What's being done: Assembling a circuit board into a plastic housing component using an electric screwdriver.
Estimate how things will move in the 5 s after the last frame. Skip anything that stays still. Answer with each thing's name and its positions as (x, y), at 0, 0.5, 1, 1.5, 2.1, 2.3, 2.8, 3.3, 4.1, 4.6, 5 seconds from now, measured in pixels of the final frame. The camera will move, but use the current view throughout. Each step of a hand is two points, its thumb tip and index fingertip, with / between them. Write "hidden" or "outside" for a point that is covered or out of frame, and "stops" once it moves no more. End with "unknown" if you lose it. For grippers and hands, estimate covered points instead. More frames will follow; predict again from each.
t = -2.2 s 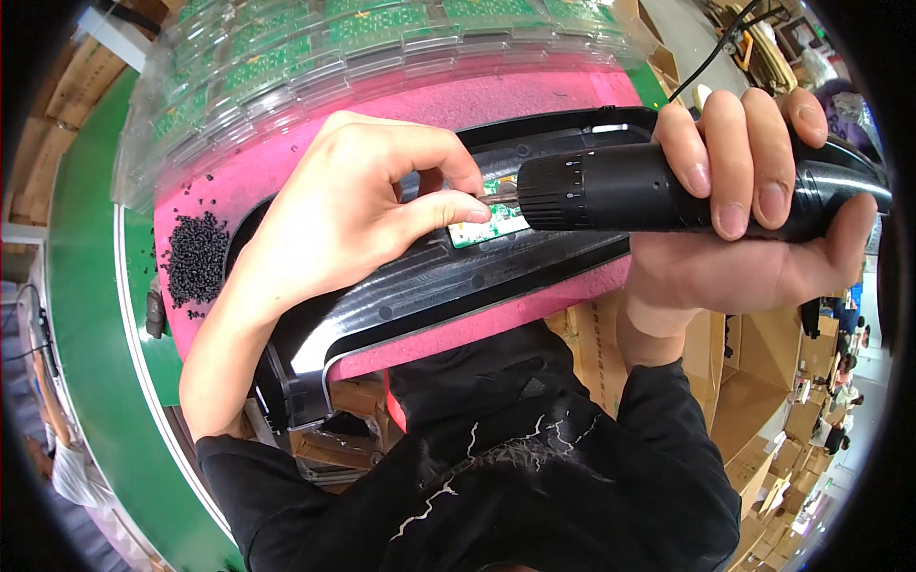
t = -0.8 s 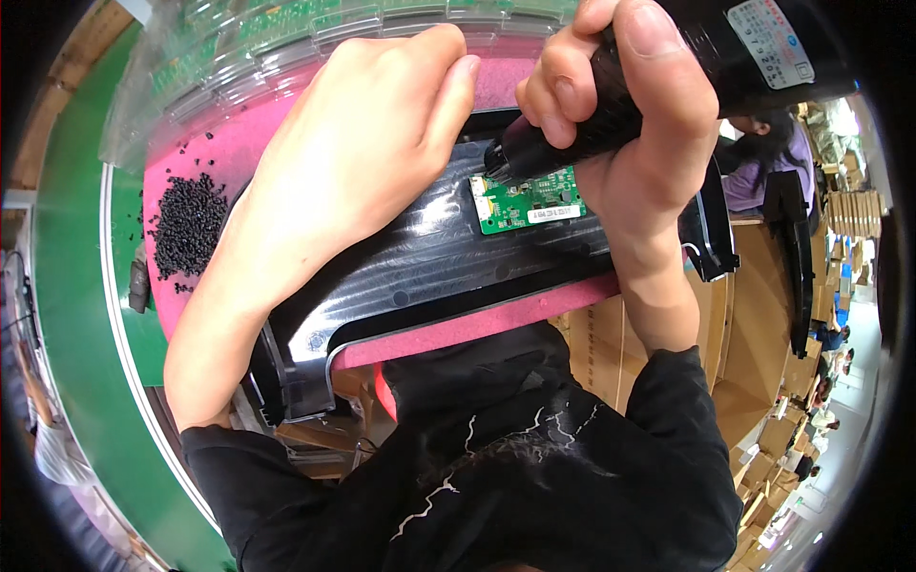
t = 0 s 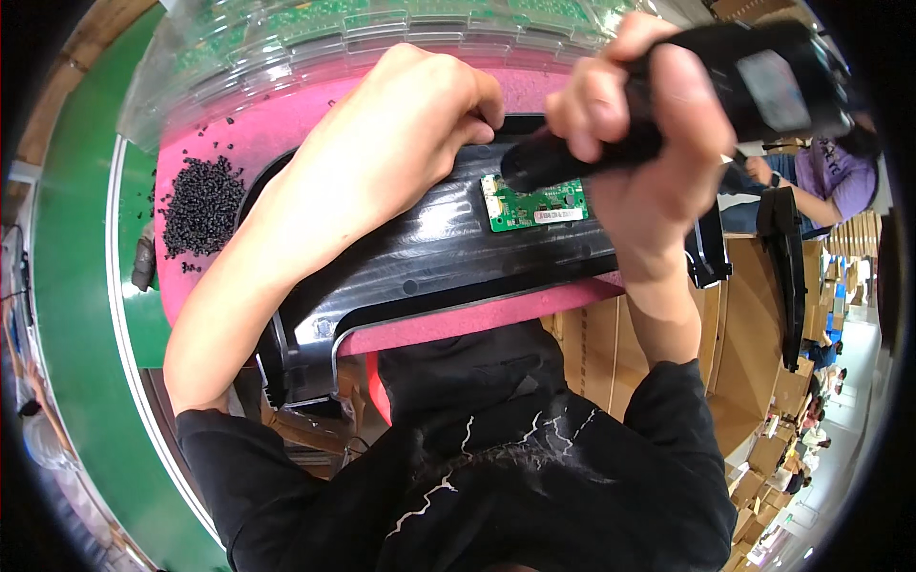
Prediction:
black electric screwdriver: (673, 103) (721, 213) (708, 216) (690, 181) (675, 160) (682, 201) (741, 230) (733, 163) (718, 182) (720, 179) (723, 171)
black plastic housing: (487, 240) (487, 240) (487, 240) (487, 240) (487, 240) (487, 240) (487, 240) (502, 234) (504, 234) stops
left hand: (479, 128)/(482, 115) (515, 208)/(510, 162) (508, 204)/(516, 164) (515, 138)/(509, 118) (495, 106)/(479, 93) (485, 157)/(483, 131) (509, 214)/(501, 183) (463, 190)/(512, 115) (443, 203)/(501, 128) unknown
right hand: (702, 68)/(622, 49) (873, 318)/(863, 205) (849, 362)/(853, 225) (837, 247)/(703, 111) (645, 208)/(579, 126) (593, 264)/(585, 164) (861, 343)/(829, 201) (779, 162)/(709, 112) (778, 193)/(701, 124) (795, 186)/(720, 127) (789, 200)/(704, 126)

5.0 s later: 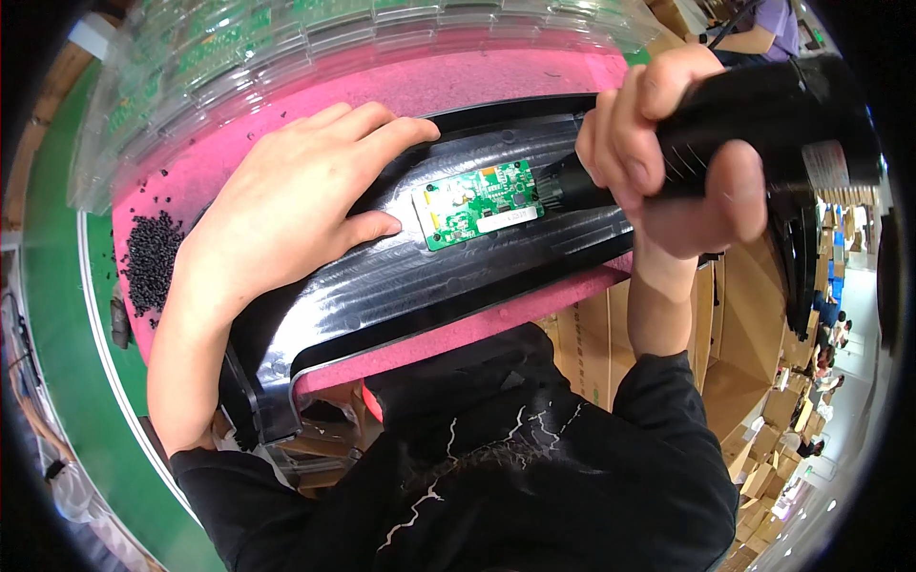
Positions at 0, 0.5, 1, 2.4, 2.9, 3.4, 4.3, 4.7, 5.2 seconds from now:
black electric screwdriver: (694, 146) (641, 75) (589, 27) stops
black plastic housing: (451, 243) (445, 238) (466, 219) (48, 393) (71, 419) (122, 486) stops
green circuit board: (478, 204) (484, 206) (498, 207) hidden (73, 445) (125, 501) stops
black plastic housing: hidden hidden hidden (814, 194) (608, 194) (481, 238) (496, 219) (488, 223) (473, 237)
left hand: (378, 219)/(427, 129) (385, 216)/(425, 128) (335, 200)/(371, 106) (81, 448)/(76, 424) (75, 427)/(72, 416) (349, 215)/(363, 143) (338, 176)/(324, 170) (334, 176)/(322, 164) (333, 182)/(319, 168)
right hand: (784, 191)/(658, 95) outside/(622, 2) (758, 216)/(759, 163) (817, 256)/(828, 242) (674, 287)/(642, 248) (478, 351)/(413, 323) outside outside outside

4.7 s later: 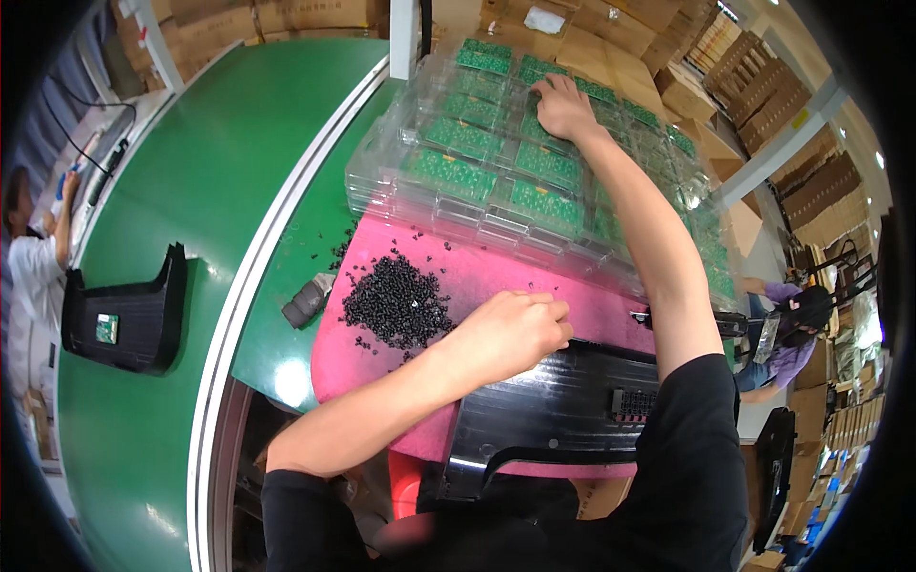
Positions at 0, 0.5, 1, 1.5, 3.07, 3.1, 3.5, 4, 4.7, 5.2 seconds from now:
black electric screwdriver: (723, 325) (723, 325) (723, 325) (723, 325) (723, 325) (723, 325) (723, 325) (723, 325) (715, 311) (737, 422)
green circuit board: hidden (544, 70) (581, 176) (705, 374) (614, 404) (613, 404) (612, 404) (619, 405) (629, 408) (627, 411)
left hand: (557, 346)/(554, 334) (555, 349)/(552, 336) (559, 340)/(559, 283) (659, 385)/(677, 369) (570, 418)/(591, 380) (569, 418)/(590, 379) (567, 416)/(590, 379) (572, 425)/(606, 370) (598, 418)/(620, 368) (629, 433)/(644, 405)
right hand: (538, 101)/(541, 82) (535, 92)/(526, 68) (583, 186)/(568, 127) (705, 389)/(727, 326) (631, 427)/(649, 392) (630, 426)/(648, 391) (629, 425)/(646, 389) (690, 406)/(720, 359) (711, 301)/(715, 276) (812, 439)/(797, 406)

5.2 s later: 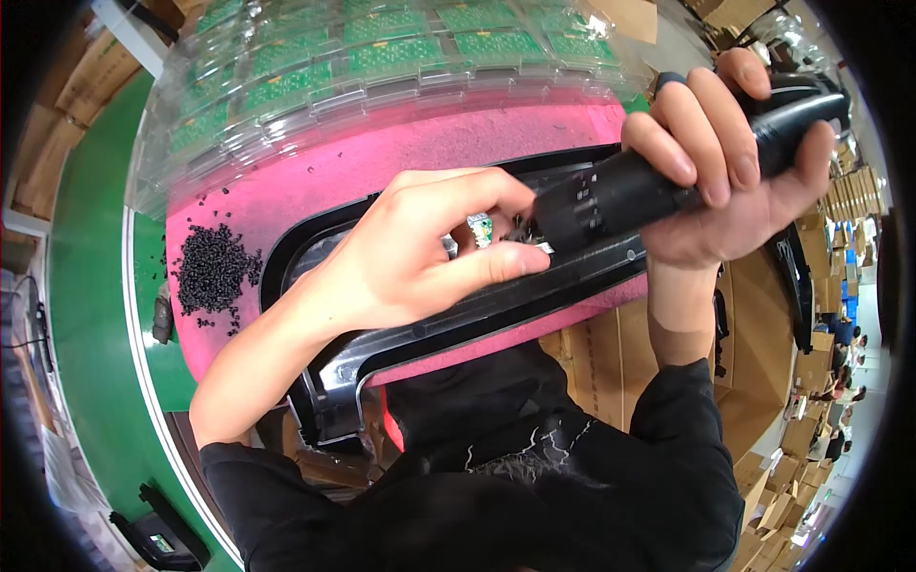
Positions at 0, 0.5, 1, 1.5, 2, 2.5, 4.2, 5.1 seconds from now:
black electric screwdriver: (680, 169) (714, 234) (708, 244) (700, 239) (706, 153) (688, 149) hidden hidden
small black screw: hidden (484, 157) (519, 209) (515, 217) hidden hidden hidden hidden
left hand: (520, 265)/(521, 216) (480, 173)/(493, 178) (510, 224)/(511, 201) (493, 219)/(504, 201) (467, 243)/(467, 230) (477, 278)/(468, 262) (515, 277)/(503, 247) (481, 255)/(492, 230)
right hand: (833, 149)/(766, 88) (855, 302)/(820, 194) (847, 341)/(830, 210) (835, 363)/(832, 236) (720, 130)/(664, 112) (691, 123)/(645, 112) unknown

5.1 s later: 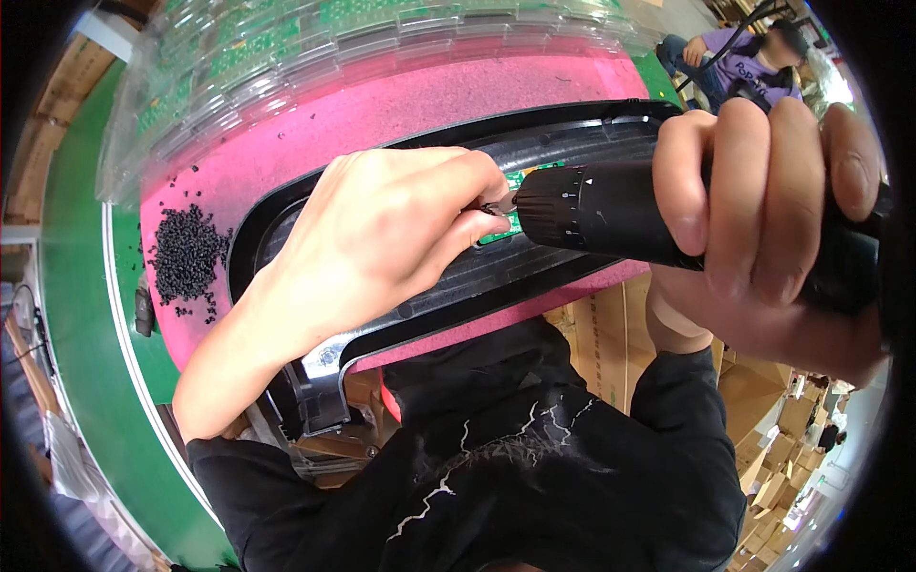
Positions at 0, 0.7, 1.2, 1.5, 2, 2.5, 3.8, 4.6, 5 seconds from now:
black electric screwdriver: hidden (652, 103) (588, 76) (601, 78) (659, 116) (679, 178) (710, 198) (756, 165) (738, 139)
left hand: (471, 224)/(482, 195) (446, 198)/(415, 196) (434, 189)/(424, 173) (436, 199)/(427, 186) (452, 206)/(442, 185) (490, 203)/(498, 174) (475, 218)/(477, 201) (443, 248)/(453, 217) (444, 246)/(452, 227)

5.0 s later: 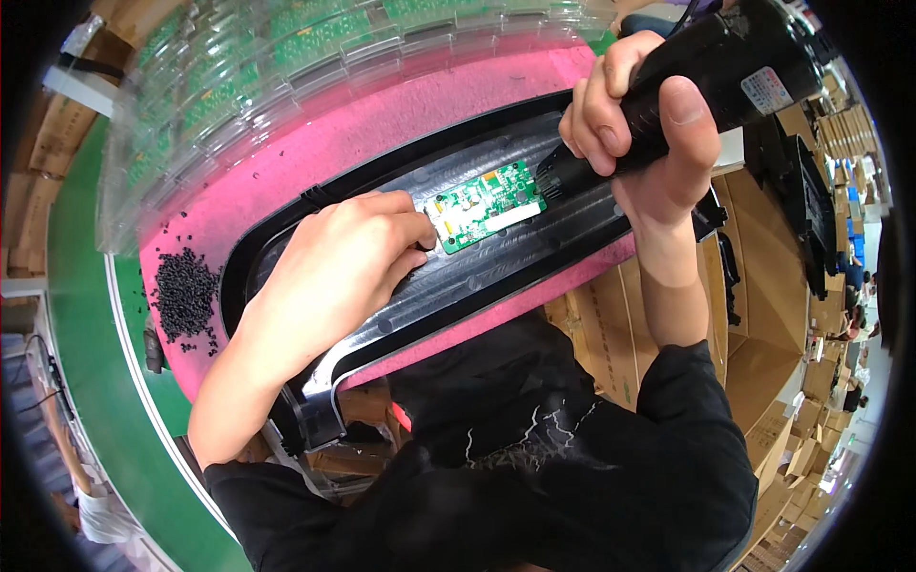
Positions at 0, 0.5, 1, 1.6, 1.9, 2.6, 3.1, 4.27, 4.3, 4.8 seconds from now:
black electric screwdriver: (680, 100) (662, 150) (580, 62) (553, 50) stops
black plastic housing: (465, 246) (465, 246) (465, 246) (448, 219) (470, 234) hidden (133, 488) hidden hidden hidden
green circuit board: (487, 206) (487, 206) (487, 206) (472, 204) (469, 216) (180, 455) (134, 503) hidden hidden hidden
left hand: (415, 259)/(420, 240) (414, 236)/(415, 226) (339, 166)/(341, 126) (296, 219)/(288, 198) (228, 297)/(212, 271) unknown
right hand: (681, 78)/(608, 83) (749, 105)/(604, 96) outside (694, 108)/(682, 52) unknown

